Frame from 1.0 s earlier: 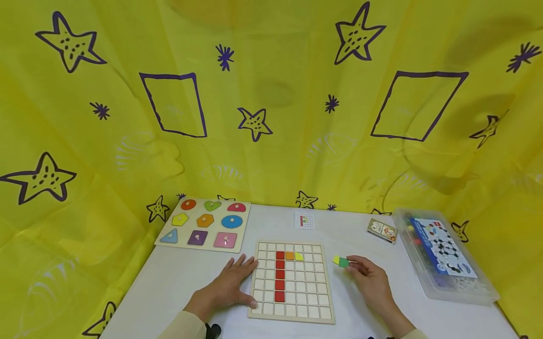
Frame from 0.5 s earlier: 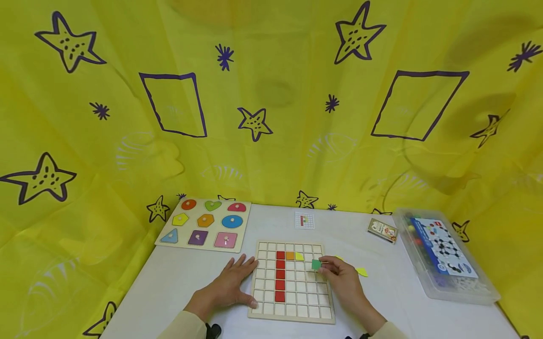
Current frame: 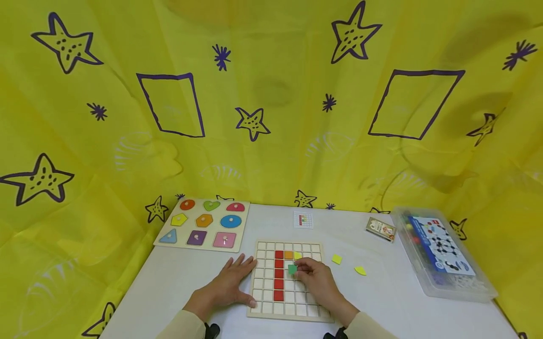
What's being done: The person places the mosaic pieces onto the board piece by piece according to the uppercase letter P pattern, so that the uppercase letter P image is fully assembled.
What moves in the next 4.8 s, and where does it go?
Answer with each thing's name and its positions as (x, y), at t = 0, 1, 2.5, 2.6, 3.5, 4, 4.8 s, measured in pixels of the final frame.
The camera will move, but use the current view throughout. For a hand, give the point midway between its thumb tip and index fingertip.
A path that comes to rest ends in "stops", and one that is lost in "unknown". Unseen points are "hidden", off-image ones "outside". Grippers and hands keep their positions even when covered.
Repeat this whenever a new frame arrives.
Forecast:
right hand: (297, 270) (294, 275) (367, 266) (366, 267) (365, 272) (364, 277) (360, 278)

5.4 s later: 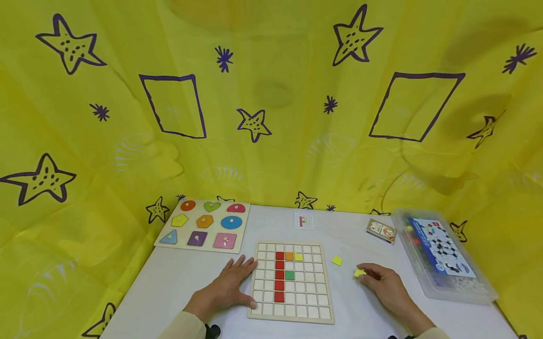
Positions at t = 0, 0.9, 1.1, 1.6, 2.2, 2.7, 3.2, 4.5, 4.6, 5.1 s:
yellow quarter-circle mosaic tile: (359, 273) (329, 259) (319, 259) (305, 263) (299, 274) stops
right hand: (362, 273) (333, 259) (324, 258) (310, 263) (303, 273) (302, 275) (302, 274) (340, 257) (343, 259) (344, 263)

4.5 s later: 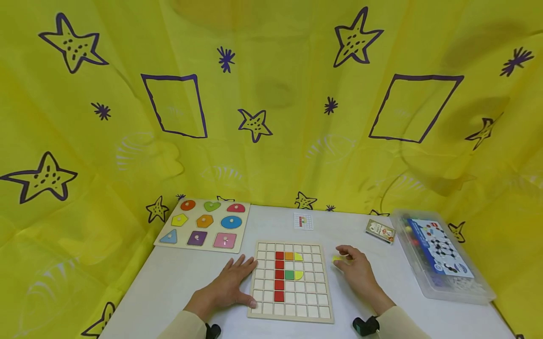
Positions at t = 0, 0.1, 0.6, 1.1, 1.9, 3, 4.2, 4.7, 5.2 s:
yellow square mosaic tile: (336, 259) (336, 259) (336, 261) (338, 256) (336, 257) (312, 252) (300, 262) stops
right hand: (340, 257) (342, 259) (343, 263) (345, 258) (342, 260) (319, 252) (305, 264) stops

